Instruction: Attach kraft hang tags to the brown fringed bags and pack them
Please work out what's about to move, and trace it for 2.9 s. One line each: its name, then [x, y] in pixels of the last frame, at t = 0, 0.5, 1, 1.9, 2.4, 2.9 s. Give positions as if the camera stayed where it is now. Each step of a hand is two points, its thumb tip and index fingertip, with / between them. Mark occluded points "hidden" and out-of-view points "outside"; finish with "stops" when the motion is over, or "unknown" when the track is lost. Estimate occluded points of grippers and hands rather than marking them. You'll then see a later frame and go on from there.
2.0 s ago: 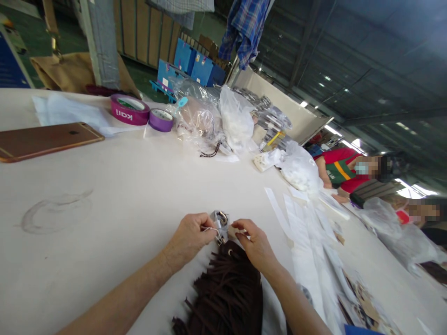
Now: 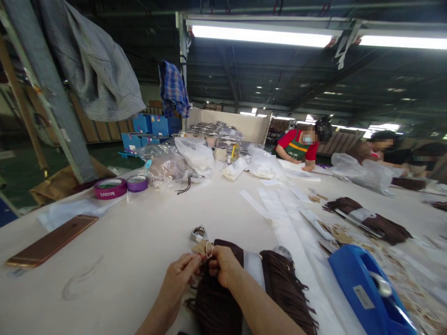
kraft hang tag: [202, 250] [197, 240] [174, 229] hidden hidden hidden
left hand: [203, 256]/[206, 262] [193, 240]/[185, 244] [170, 228]/[158, 222] [212, 235]/[209, 237] [221, 241]/[221, 236] [220, 263]/[221, 255]
right hand: [205, 253]/[206, 251] [207, 255]/[208, 250] [214, 260]/[212, 247] [234, 258]/[234, 251] [237, 275]/[228, 256] [235, 298]/[227, 276]

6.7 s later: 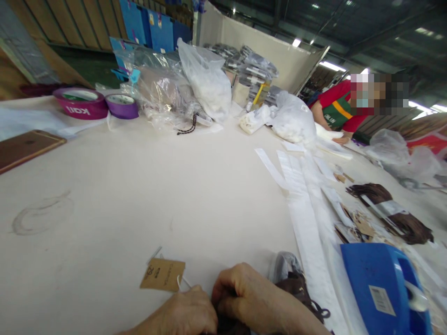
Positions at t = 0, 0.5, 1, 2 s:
brown fringed bag: [258, 320] [259, 318] [250, 326] outside
left hand: outside [212, 331]/[225, 304] [232, 318]/[233, 297] [234, 252]/[232, 243]
right hand: [228, 310]/[212, 309] [238, 287]/[227, 277] [238, 287]/[235, 274] [244, 322]/[244, 276]

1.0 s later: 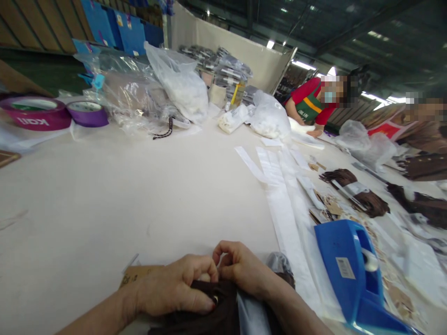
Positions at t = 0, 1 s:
brown fringed bag: [227, 312] [227, 333]
left hand: [207, 308]/[211, 289] [213, 248]/[212, 240]
right hand: [218, 280]/[214, 268] [223, 310]/[224, 268]

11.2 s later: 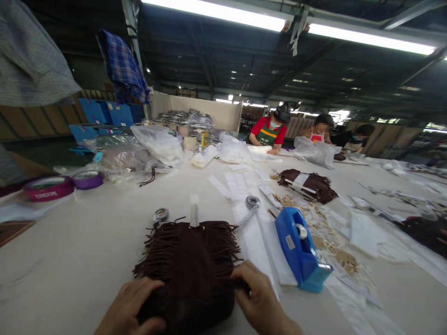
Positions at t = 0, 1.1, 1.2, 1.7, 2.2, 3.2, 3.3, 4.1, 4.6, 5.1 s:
brown fringed bag: [190, 274] [193, 250] [194, 250] [196, 247] [196, 245] [195, 254] [196, 254] [194, 253] [198, 253] [191, 255]
right hand: [244, 293]/[230, 282] [209, 247]/[212, 246] [209, 246]/[211, 246] [226, 240]/[228, 242] [219, 252]/[220, 245] [217, 245]/[218, 247] [219, 243]/[218, 245] [227, 253]/[226, 250] [214, 273]/[233, 251] [206, 286]/[221, 251]

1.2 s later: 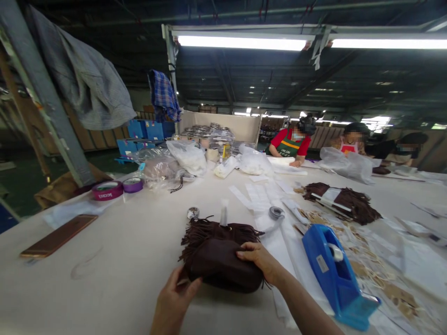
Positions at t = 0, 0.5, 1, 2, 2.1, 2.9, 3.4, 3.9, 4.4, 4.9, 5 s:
brown fringed bag: [222, 256] [223, 254] [224, 252] [222, 261] [224, 261] [222, 260] [226, 260] [219, 261] [226, 267] [219, 268] [219, 267]
left hand: [195, 274]/[188, 266] [204, 251]/[201, 250] [210, 253]/[206, 252] [207, 253]/[202, 256] [205, 255]/[201, 258] [206, 278]/[201, 260] [212, 268]/[209, 259] [214, 282]/[211, 279] [213, 291]/[205, 288] [201, 273]/[199, 262] [202, 272]/[195, 262]
right hand: [237, 254]/[238, 255] [253, 251]/[254, 253] [246, 261]/[246, 255] [243, 255]/[244, 257] [246, 253]/[244, 255] [254, 264]/[253, 261] [242, 282]/[259, 264] [236, 293]/[248, 261] [255, 276]/[251, 271] [254, 272]/[248, 271] [253, 271]/[250, 270]

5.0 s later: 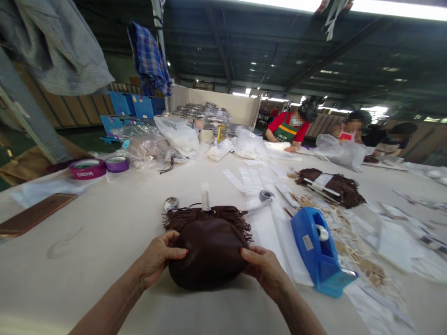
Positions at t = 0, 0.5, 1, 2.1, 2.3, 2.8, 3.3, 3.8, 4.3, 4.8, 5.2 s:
brown fringed bag: [207, 247] [206, 245] [207, 245] [212, 247] [211, 245] [213, 257] [209, 255] [208, 252] stops
left hand: [188, 251]/[182, 242] [187, 248]/[181, 245] [185, 255]/[183, 243] [188, 247]/[178, 240] [186, 249]/[178, 245] [186, 255]/[172, 253] [181, 261]/[173, 250] [215, 251]/[216, 256] [208, 272]/[221, 258] [206, 272]/[212, 262] [205, 268]/[207, 267]
right hand: [241, 250]/[238, 249] [226, 253]/[235, 251] [233, 252]/[239, 249] [238, 256]/[253, 255] [237, 256]/[251, 255] [244, 255]/[258, 255] [239, 262]/[251, 262] [240, 263]/[250, 264] [246, 267]/[245, 251] [234, 268]/[227, 264] [245, 277]/[233, 259]

